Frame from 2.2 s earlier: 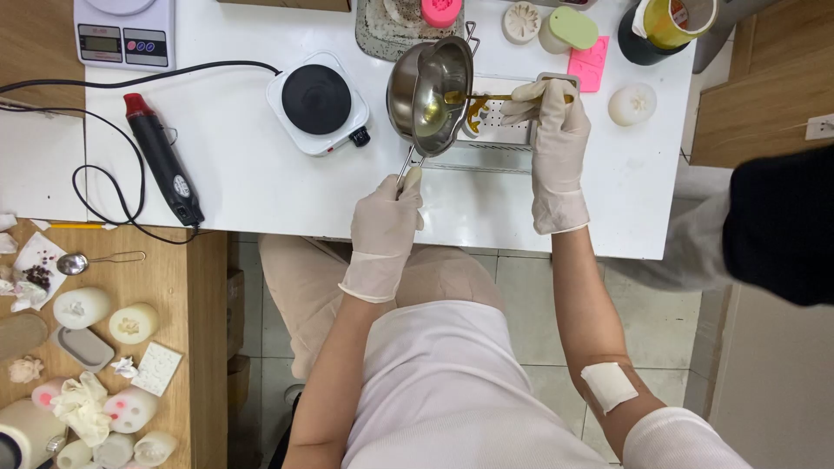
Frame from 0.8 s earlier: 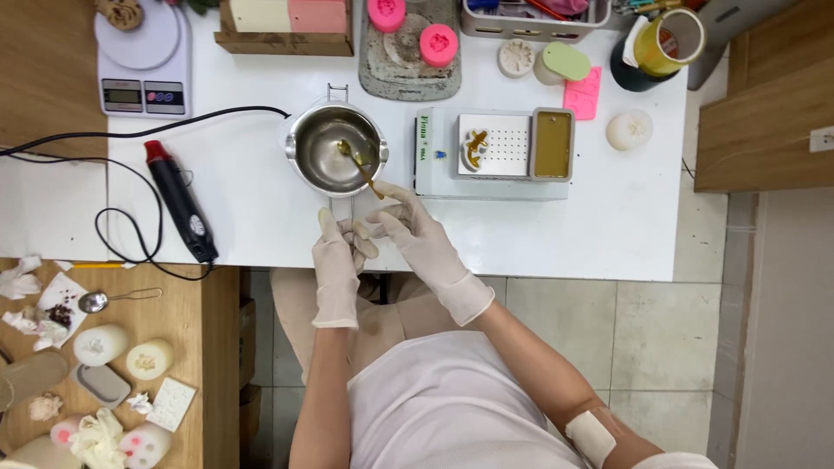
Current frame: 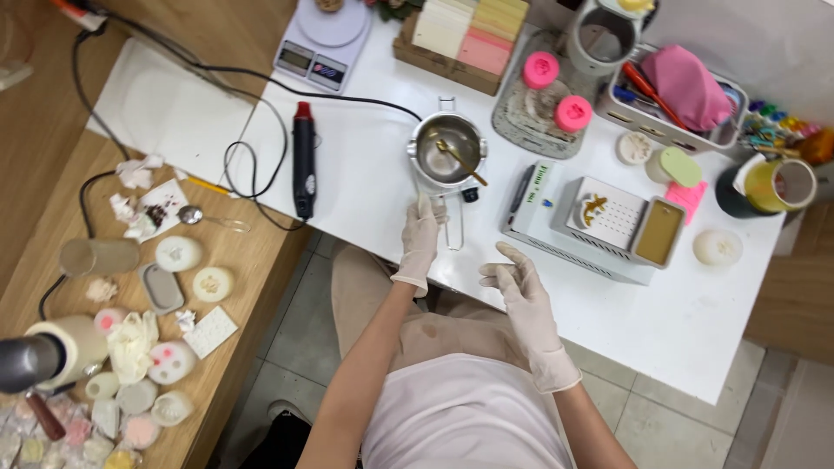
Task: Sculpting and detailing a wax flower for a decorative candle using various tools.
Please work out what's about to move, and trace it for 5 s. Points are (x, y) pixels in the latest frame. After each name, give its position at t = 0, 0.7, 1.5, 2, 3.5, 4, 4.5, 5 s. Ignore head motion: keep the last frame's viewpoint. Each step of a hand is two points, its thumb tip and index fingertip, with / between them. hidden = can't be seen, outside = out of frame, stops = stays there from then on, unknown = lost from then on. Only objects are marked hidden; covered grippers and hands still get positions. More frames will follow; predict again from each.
black heat gun with red nozzle: (304, 160) (315, 158) (315, 174) (322, 161) stops
yellow sculpting tool: (207, 185) (207, 185) (207, 185) (207, 185) (195, 176) (334, 153) (722, 267) (711, 189)
left hand: (421, 195)/(433, 203) (331, 186)/(303, 178) (336, 204)/(289, 178) (367, 219)/(327, 192) (232, 179)/(219, 179) (369, 182)/(358, 182) (583, 279)/(560, 275) (596, 235)/(583, 169)
right hand: (500, 273)/(498, 250) (457, 285)/(453, 263) (475, 284)/(469, 273) (498, 282)/(485, 270) (366, 263)/(356, 261) (407, 223)/(403, 187) (662, 238)/(652, 226) (659, 183)/(651, 179)

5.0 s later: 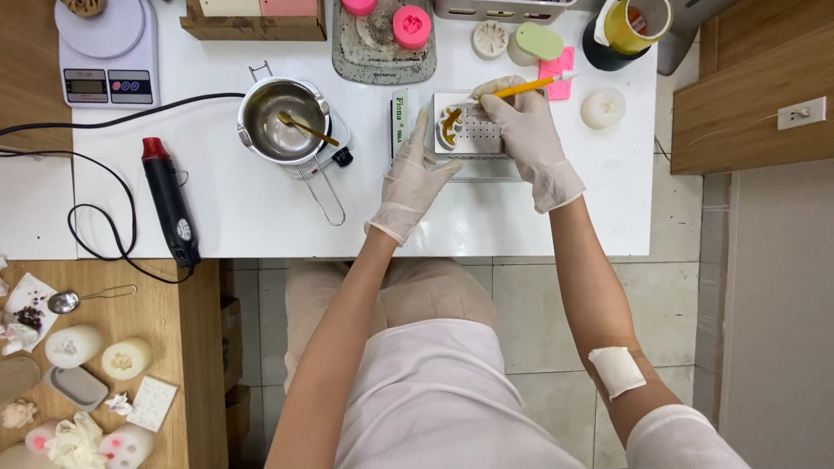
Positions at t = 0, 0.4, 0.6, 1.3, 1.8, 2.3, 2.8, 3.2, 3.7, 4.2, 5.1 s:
yellow sculpting tool: (521, 89) (508, 76) (507, 71) (500, 73) (503, 71) (517, 63) (530, 50) (481, 56) (362, 65) (337, 62) (373, 133)
left hand: (459, 168)/(419, 105) (456, 160)/(425, 100) (455, 162)/(425, 101) (453, 158)/(424, 104) (454, 158)/(425, 102) (453, 159)/(423, 102) (450, 157)/(415, 107) (330, 170)/(306, 161) (305, 172)/(342, 171) (301, 180)/(337, 185) (290, 185)/(318, 187)
right hand: (488, 94)/(481, 92) (476, 92)/(472, 90) (474, 88)/(470, 85) (469, 89)/(468, 86) (472, 89)/(469, 86) (480, 82)/(473, 81) (487, 66)/(481, 69) (434, 70)/(428, 73) (320, 77)/(316, 77) (298, 80)/(291, 80) (337, 152)/(338, 154)

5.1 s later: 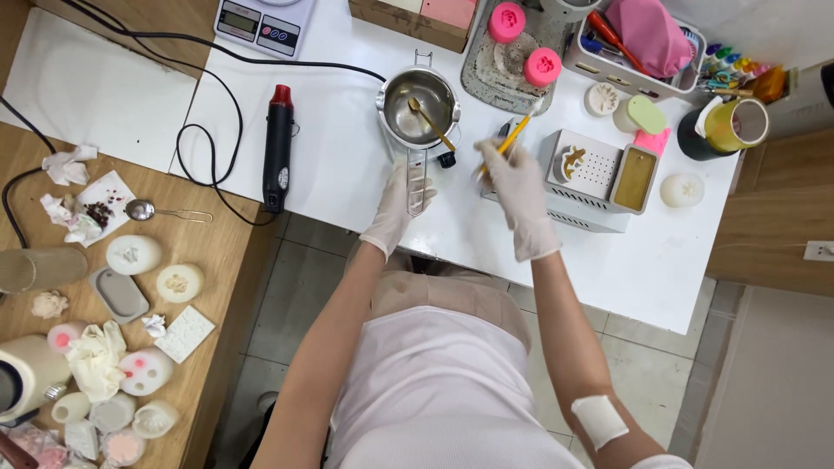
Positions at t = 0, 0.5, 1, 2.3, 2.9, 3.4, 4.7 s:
steel melting pot with wire handle: (418, 108) (432, 109) (432, 109) (432, 109) (431, 117) (440, 118) (440, 122)
black heat gun with red nozzle: (278, 149) (278, 149) (278, 149) (350, 188) (469, 251) (471, 246) (474, 238)
yellow sculpting tool: (508, 141) (472, 210) (460, 209) stops
left hand: (402, 162)/(420, 172) (489, 284)/(442, 238) (535, 352)/(468, 282) (334, 182)/(323, 198) (438, 210)/(421, 195) (438, 213)/(400, 184) (433, 213)/(406, 171)
right hand: (486, 147)/(479, 149) (457, 217)/(468, 227) (471, 222)/(483, 220) (332, 274)/(356, 187) (488, 304)/(483, 236) (500, 299)/(491, 230) (490, 292)/(488, 224)

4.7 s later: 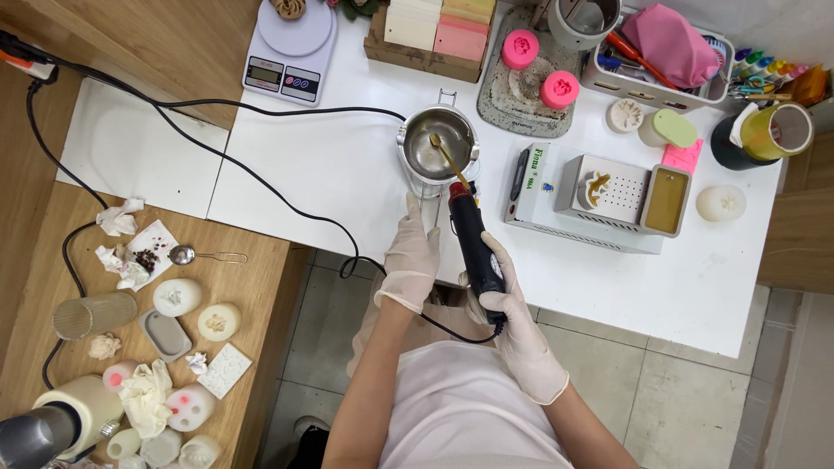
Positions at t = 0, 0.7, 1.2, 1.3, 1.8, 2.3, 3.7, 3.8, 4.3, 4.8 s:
black heat gun with red nozzle: (477, 253) (433, 262) (411, 275) (409, 279) (420, 282) (433, 279) (453, 269) (444, 274) (453, 272) (448, 276)
left hand: (435, 230)/(406, 191) (427, 231)/(410, 186) (414, 232)/(401, 196) (412, 217)/(409, 220) (412, 234)/(387, 193) (412, 234)/(388, 193) stops
right hand: (488, 302)/(485, 236) (477, 295)/(472, 230) (466, 299)/(463, 234) (468, 303)/(460, 238) (473, 304)/(466, 239) (475, 300)/(472, 235) (478, 288)/(480, 226) (477, 295)/(471, 229) (476, 283)/(477, 226) (477, 285)/(468, 230)

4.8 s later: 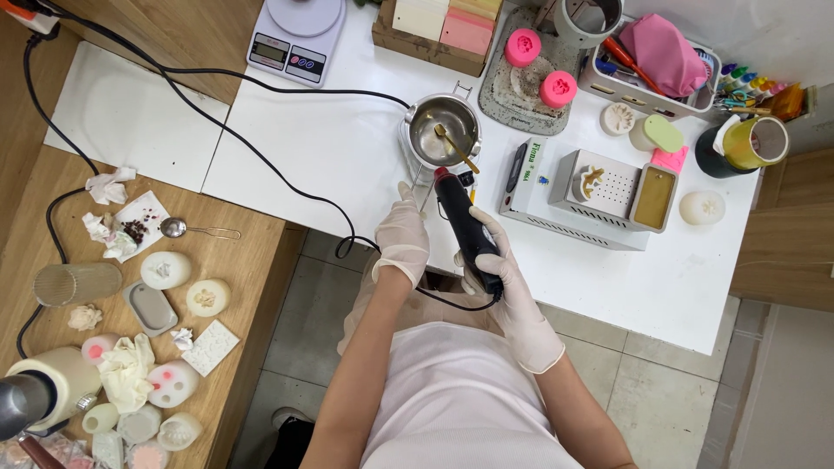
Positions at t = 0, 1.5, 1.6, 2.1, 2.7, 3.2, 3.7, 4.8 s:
black heat gun with red nozzle: (469, 232) (486, 241) (498, 246) (540, 225) (525, 225) (519, 233) stops
left hand: (413, 223)/(398, 181) (439, 188)/(406, 151) (447, 179)/(437, 138) (448, 173)/(449, 170) (396, 209)/(393, 186) (389, 200)/(387, 177) (386, 205)/(386, 178) (383, 192)/(385, 176)
right hand: (482, 262)/(473, 212) (495, 284)/(493, 222) (506, 299)/(505, 230) (571, 244)/(547, 204) (548, 251)/(529, 208) (538, 268)/(519, 219) (538, 270)/(520, 222) (532, 284)/(517, 235)

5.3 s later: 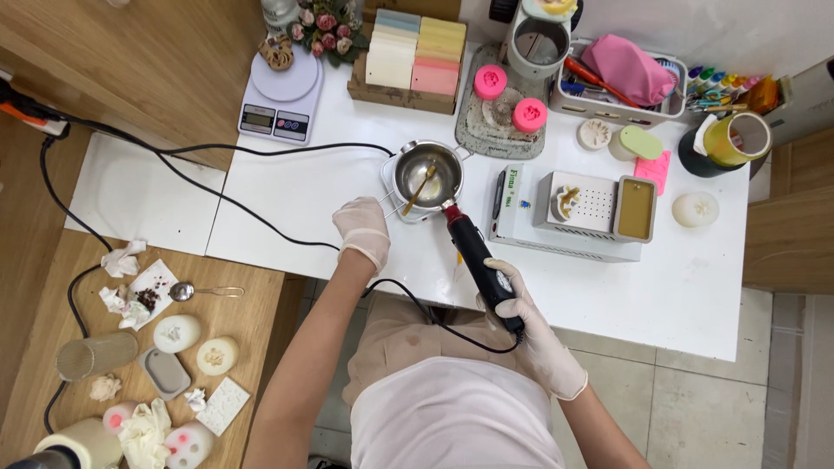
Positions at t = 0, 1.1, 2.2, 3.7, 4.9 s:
steel melting pot with wire handle: (427, 176) (426, 160) (418, 158) (420, 165) (419, 173)
black heat gun with red nozzle: (483, 270) (481, 259) (472, 258) (460, 262) (479, 223)
left hand: (366, 243)/(368, 225) (387, 209)/(369, 178) (370, 190)/(376, 189) (372, 198)/(379, 192) (373, 208)/(378, 202)
right hand: (503, 311)/(486, 265) (495, 293)/(487, 253) (481, 289)/(481, 243) (474, 292)/(468, 250) (507, 224)/(485, 201)

